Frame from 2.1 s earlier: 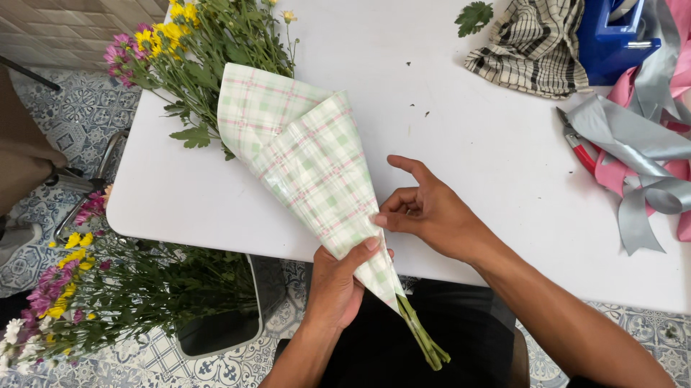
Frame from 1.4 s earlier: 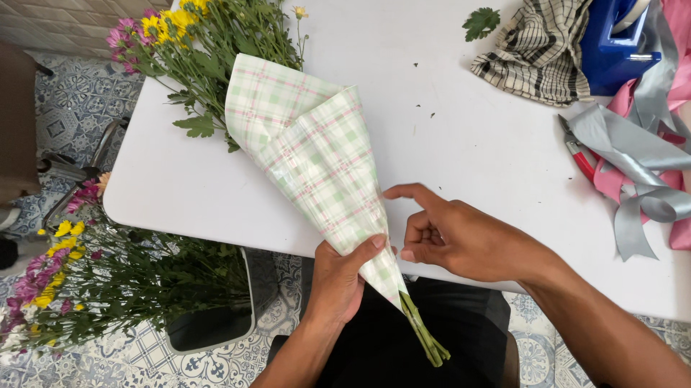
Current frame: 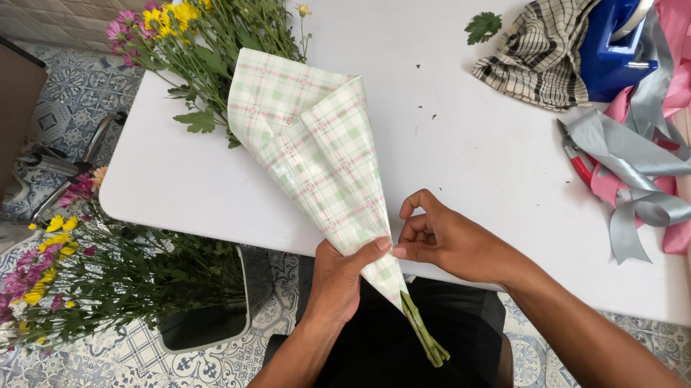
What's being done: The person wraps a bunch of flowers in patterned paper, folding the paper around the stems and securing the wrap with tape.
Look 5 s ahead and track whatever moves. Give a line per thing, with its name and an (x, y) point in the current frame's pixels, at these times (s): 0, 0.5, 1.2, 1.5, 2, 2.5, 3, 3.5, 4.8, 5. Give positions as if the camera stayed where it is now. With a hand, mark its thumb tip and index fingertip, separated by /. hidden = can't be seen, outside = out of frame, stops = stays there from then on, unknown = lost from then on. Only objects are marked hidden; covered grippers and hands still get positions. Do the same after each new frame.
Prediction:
flower bouquet wrapped in plaid paper: (302, 138) (301, 139) (308, 137) (309, 134) (317, 119) (325, 96) (328, 89) (320, 94) (285, 13) (295, 54)
left hand: (387, 241)/(379, 234) (390, 240)/(383, 236) (380, 225)/(382, 221) (387, 213)/(387, 208) (348, 153)/(338, 147) (343, 141)/(352, 141) (430, 218)/(445, 161) (373, 185)/(375, 157) (315, 57)/(328, 32) (300, 68)/(321, 44)
right hand: (394, 253)/(403, 227) (401, 252)/(408, 259) (389, 249)/(412, 268) (402, 262)/(409, 283) (411, 252)/(422, 274) (439, 207)/(442, 205) (451, 201)/(454, 203) (436, 210)/(417, 215) (447, 183)/(425, 136) (436, 186)/(416, 143)

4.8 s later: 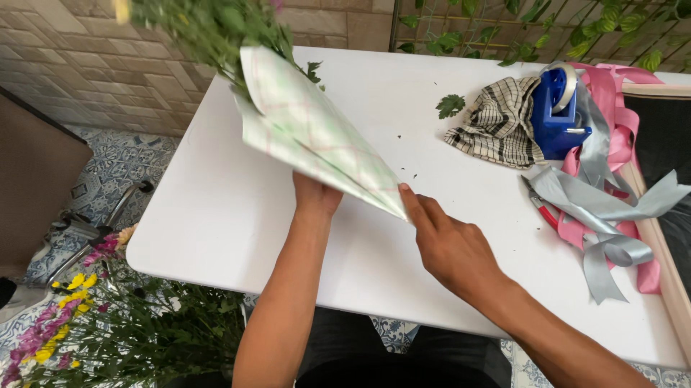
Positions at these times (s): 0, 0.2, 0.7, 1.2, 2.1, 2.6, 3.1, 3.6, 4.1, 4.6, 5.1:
flower bouquet wrapped in plaid paper: (292, 108) (299, 134) (299, 146) (303, 157) (307, 153) (308, 157) (298, 140) (290, 107) (296, 83) (316, 137) (325, 136)
left hand: (314, 135)/(324, 117) (303, 143)/(320, 125) (264, 164)/(297, 148) (243, 162)/(235, 158) (317, 167)/(309, 137) (360, 212)/(354, 168) (351, 199)/(365, 192) (298, 123)/(320, 107) (318, 120)/(271, 119) (354, 150)/(322, 125) (409, 179)/(400, 154)
right hand: (423, 229)/(402, 192) (417, 233)/(397, 198) (406, 223)/(401, 185) (437, 248)/(434, 211) (441, 237)/(430, 220) (429, 243)/(422, 215) (436, 213)/(416, 187) (441, 204)/(426, 176) (432, 208)/(411, 193) (426, 225)/(412, 223) (443, 234)/(438, 219)

